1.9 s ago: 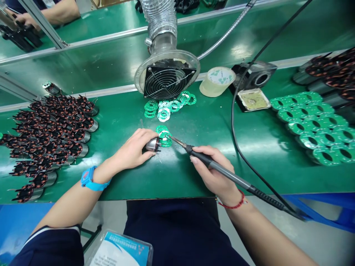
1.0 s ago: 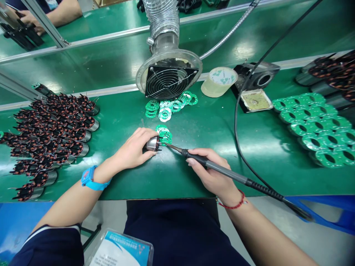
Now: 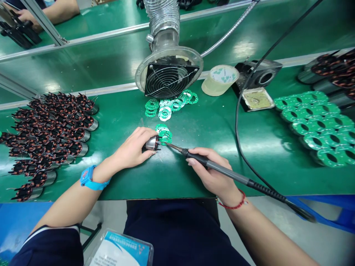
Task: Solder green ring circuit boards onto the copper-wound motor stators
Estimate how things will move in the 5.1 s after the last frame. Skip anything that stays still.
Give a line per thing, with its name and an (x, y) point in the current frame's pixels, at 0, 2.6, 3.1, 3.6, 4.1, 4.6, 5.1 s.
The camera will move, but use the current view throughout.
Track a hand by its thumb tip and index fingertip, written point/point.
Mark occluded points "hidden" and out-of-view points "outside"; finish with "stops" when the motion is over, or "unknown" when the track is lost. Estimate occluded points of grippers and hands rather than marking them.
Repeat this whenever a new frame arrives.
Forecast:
soldering iron: (212, 164) hidden (186, 150) (173, 151) (185, 156) (187, 157) (183, 148)
copper-wound motor stator: (152, 143) (161, 155) (161, 152) (162, 145) (164, 148) (162, 148) (161, 146)
green ring circuit board: hidden hidden (172, 148) (162, 144) (165, 145) (163, 146) (162, 143)
left hand: (155, 151)/(160, 136) (167, 165)/(164, 146) (150, 157)/(156, 150) (160, 152)/(162, 140) (170, 151)/(170, 140) (165, 152)/(171, 142) (161, 157)/(160, 134)

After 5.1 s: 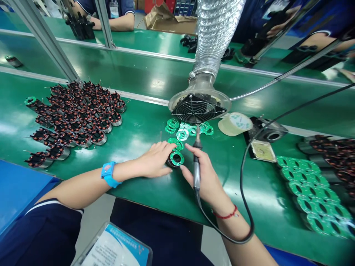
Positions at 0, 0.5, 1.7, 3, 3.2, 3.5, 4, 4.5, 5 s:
soldering iron: (197, 168) (186, 169) (217, 181) (187, 174) (181, 177) (186, 177) (209, 174) (217, 179) (209, 175)
left hand: (171, 170)/(177, 149) (171, 156)/(169, 158) (164, 155)/(163, 157) (172, 158)/(170, 159) (169, 159)/(169, 158) (170, 156)/(169, 156) (166, 155)/(165, 155) (166, 152)/(165, 154) (165, 152)/(164, 154)
right hand: (181, 165)/(185, 148) (171, 166)/(176, 150) (199, 171)/(197, 161) (170, 168)/(175, 152) (170, 170)/(169, 156) (175, 167)/(173, 153) (192, 167)/(194, 153) (201, 172)/(195, 164) (193, 166)/(197, 151)

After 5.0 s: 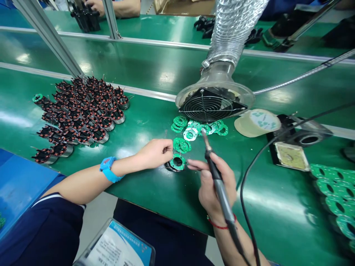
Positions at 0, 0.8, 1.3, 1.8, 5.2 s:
soldering iron: (219, 185) (193, 176) (194, 188) (226, 192) (237, 168)
copper-wound motor stator: (175, 164) (172, 166) (170, 166) (172, 167) (174, 74)
green ring circuit board: (177, 161) (174, 164) (173, 164) (175, 163) (175, 68)
left hand: (169, 153)/(167, 156) (169, 158)/(171, 161) (171, 156)/(170, 159) (168, 155)/(166, 158) (168, 84)/(162, 72)
right hand: (199, 171)/(205, 155) (174, 169)/(184, 150) (180, 170)/(178, 158) (210, 185)/(198, 173) (220, 163)/(227, 150)

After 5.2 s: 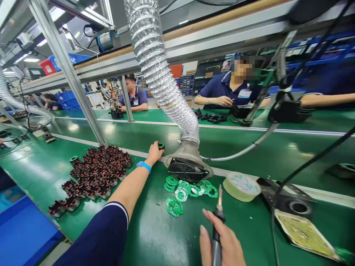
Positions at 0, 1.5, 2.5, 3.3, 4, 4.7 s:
soldering iron: (217, 236) (186, 239) (190, 237) outside outside outside
copper-wound motor stator: (160, 149) (133, 155) stops
green ring circuit board: (161, 146) (133, 153) stops
copper-wound motor stator: hidden (152, 207) (158, 210) (164, 229) (169, 222) (163, 217)
left hand: (163, 151)/(159, 144) (151, 220)/(151, 200) (157, 219)/(165, 204) (163, 239)/(172, 223) (170, 235)/(177, 217) (164, 227)/(171, 211)
right hand: (201, 228)/(205, 213) (177, 229)/(175, 213) (183, 234)/(180, 213) (199, 240)/(198, 224) outside/(218, 257) (201, 258)/(202, 247)

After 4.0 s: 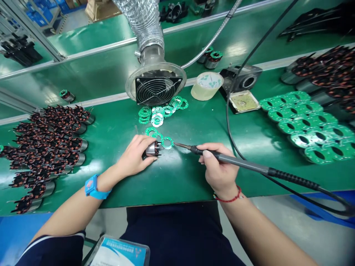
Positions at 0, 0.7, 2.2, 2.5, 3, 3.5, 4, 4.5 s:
soldering iron: (225, 158) (207, 162) (211, 162) (209, 162) (211, 167) (230, 141) (224, 137) (184, 152)
left hand: (157, 157)/(158, 141) (150, 155)/(151, 140) (152, 157)/(157, 144) (151, 155)/(157, 143) (151, 156)/(157, 143) (151, 156)/(156, 143) (151, 154)/(152, 138) (154, 160)/(152, 143)
right hand: (202, 151)/(196, 148) (184, 156)/(183, 149) (190, 157)/(187, 154) (189, 157)/(186, 155) (193, 160)/(191, 154) (210, 133)/(212, 120) (208, 121)/(206, 106) (169, 143)/(173, 128)

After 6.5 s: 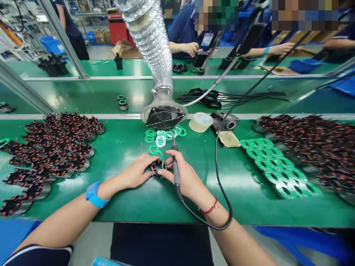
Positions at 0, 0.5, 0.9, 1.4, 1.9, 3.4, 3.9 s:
soldering iron: (176, 167) (168, 171) (163, 171) (172, 174) (176, 183) (173, 174) (173, 169)
copper-wound motor stator: (157, 168) (159, 169) (157, 167) (161, 168) (164, 170) (163, 161) (165, 160)
green ring circuit board: (164, 165) (162, 165) (159, 164) (164, 166) (166, 169) (165, 160) (168, 159)
left hand: (154, 171)/(161, 158) (158, 174)/(160, 164) (158, 173)/(158, 165) (157, 171)/(160, 163) (166, 172)/(168, 167) (165, 165)/(170, 158) (160, 165)/(167, 150)
right hand: (160, 169)/(165, 153) (162, 170)/(158, 155) (163, 168)/(153, 157) (162, 171)/(162, 157) (175, 177)/(166, 162) (172, 169)/(169, 158) (165, 164)/(168, 151)

